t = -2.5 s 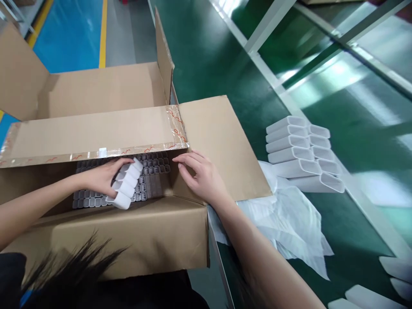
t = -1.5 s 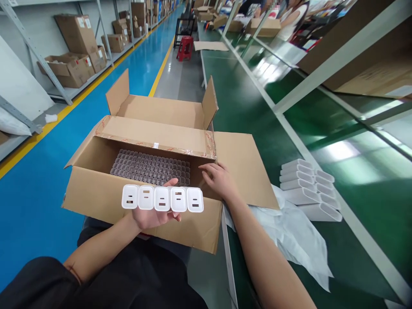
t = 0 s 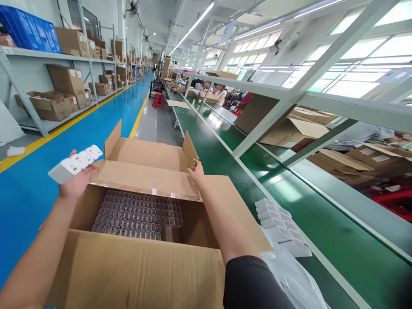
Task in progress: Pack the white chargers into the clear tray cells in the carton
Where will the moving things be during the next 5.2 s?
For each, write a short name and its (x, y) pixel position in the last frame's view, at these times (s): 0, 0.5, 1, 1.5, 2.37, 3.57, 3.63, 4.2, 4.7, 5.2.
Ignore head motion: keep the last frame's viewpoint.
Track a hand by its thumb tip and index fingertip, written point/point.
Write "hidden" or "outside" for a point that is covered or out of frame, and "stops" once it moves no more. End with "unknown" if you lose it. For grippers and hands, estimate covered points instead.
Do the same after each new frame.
row of five white charger shells: (76, 164) (88, 151) (90, 149) (86, 148) (92, 155) (88, 154) (90, 156) (91, 153) (94, 156) (95, 157)
left hand: (68, 162)/(78, 153) (82, 150)/(90, 148) (86, 148)/(94, 145) (80, 149)/(88, 145) (91, 154)/(93, 155) (86, 155)/(90, 153) (87, 155)/(91, 154) (90, 153)/(94, 152) (93, 154)/(94, 152) (92, 157)/(94, 153)
right hand: (190, 169)/(192, 161) (169, 163)/(173, 156) (162, 161)/(168, 158) (168, 157)/(171, 157) (177, 159)/(180, 158) unknown

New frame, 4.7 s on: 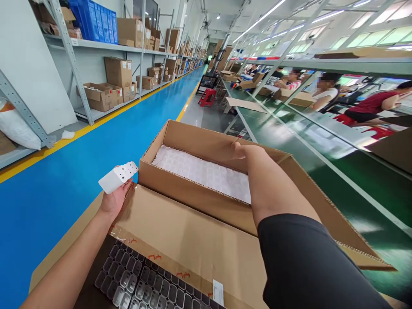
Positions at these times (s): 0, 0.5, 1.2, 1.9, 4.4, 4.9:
row of five white charger shells: (118, 177) (121, 178) (121, 176) (119, 172) hidden (146, 140)

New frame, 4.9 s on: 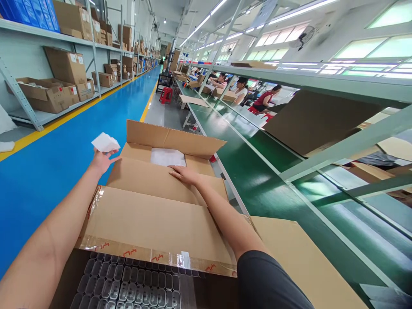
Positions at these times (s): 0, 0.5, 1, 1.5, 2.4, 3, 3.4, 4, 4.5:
row of five white charger shells: (106, 143) (114, 150) (90, 141) (101, 137) hidden hidden hidden hidden hidden
cardboard carton with white liner sheet: (169, 165) (167, 165) (167, 170) (170, 174) (190, 193) stops
left hand: (106, 144)/(105, 141) (112, 147)/(113, 143) (89, 141)/(96, 139) (99, 136)/(107, 136) unknown
right hand: (170, 173)/(167, 168) (183, 141)/(187, 136) (170, 170)/(172, 163) (166, 169)/(169, 162) (218, 210)/(208, 187) unknown

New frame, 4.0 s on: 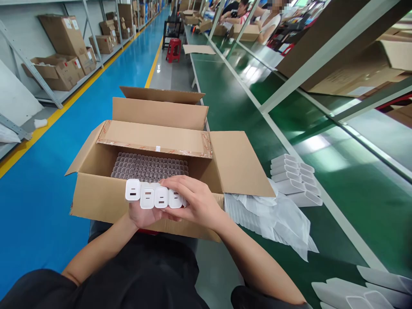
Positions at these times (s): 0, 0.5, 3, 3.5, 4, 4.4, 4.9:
row of five white charger shells: (158, 196) (158, 195) (163, 209) (166, 208) (170, 200) (180, 204) (179, 207)
left hand: (138, 189)/(166, 187) (144, 194)/(167, 188) (141, 198)/(164, 198) (145, 197)/(169, 198) (147, 196)/(178, 192) (160, 199)/(187, 194) (164, 199)/(186, 187)

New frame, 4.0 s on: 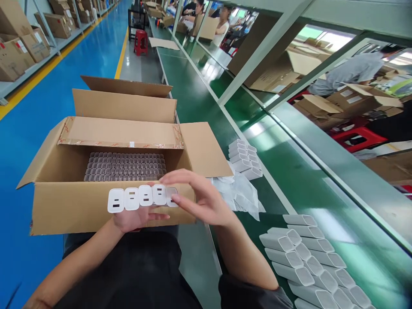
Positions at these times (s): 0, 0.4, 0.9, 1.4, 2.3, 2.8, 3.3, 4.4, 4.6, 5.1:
row of five white charger shells: (145, 197) (156, 198) (155, 201) (157, 200) (157, 206) (154, 203) (156, 201) (149, 190) (151, 191) (151, 193)
left hand: (122, 196)/(153, 187) (135, 197)/(162, 187) (140, 196)/(161, 180) (135, 200)/(161, 188) (154, 201)/(162, 202) (140, 205)/(164, 195) (140, 192)/(162, 188) (126, 192)/(149, 174) (127, 194)/(156, 178) (127, 194)/(149, 184)
right hand: (172, 199)/(161, 187) (162, 214)/(157, 186) (161, 212)/(156, 189) (162, 218)/(160, 190) (159, 223)/(151, 198) (156, 225)/(150, 201) (164, 232)/(164, 227) (168, 195)/(163, 176) (171, 194)/(165, 176) (173, 196)/(173, 176)

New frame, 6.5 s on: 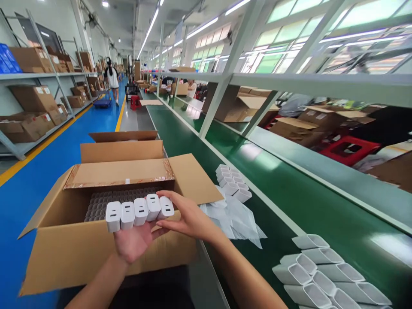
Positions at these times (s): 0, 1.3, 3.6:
row of five white charger shells: (140, 211) (215, 172) (212, 171)
left hand: (121, 211)/(142, 198) (217, 179)/(220, 167) unknown
right hand: (158, 224)/(156, 196) (173, 193)/(172, 193) (176, 192)/(173, 191)

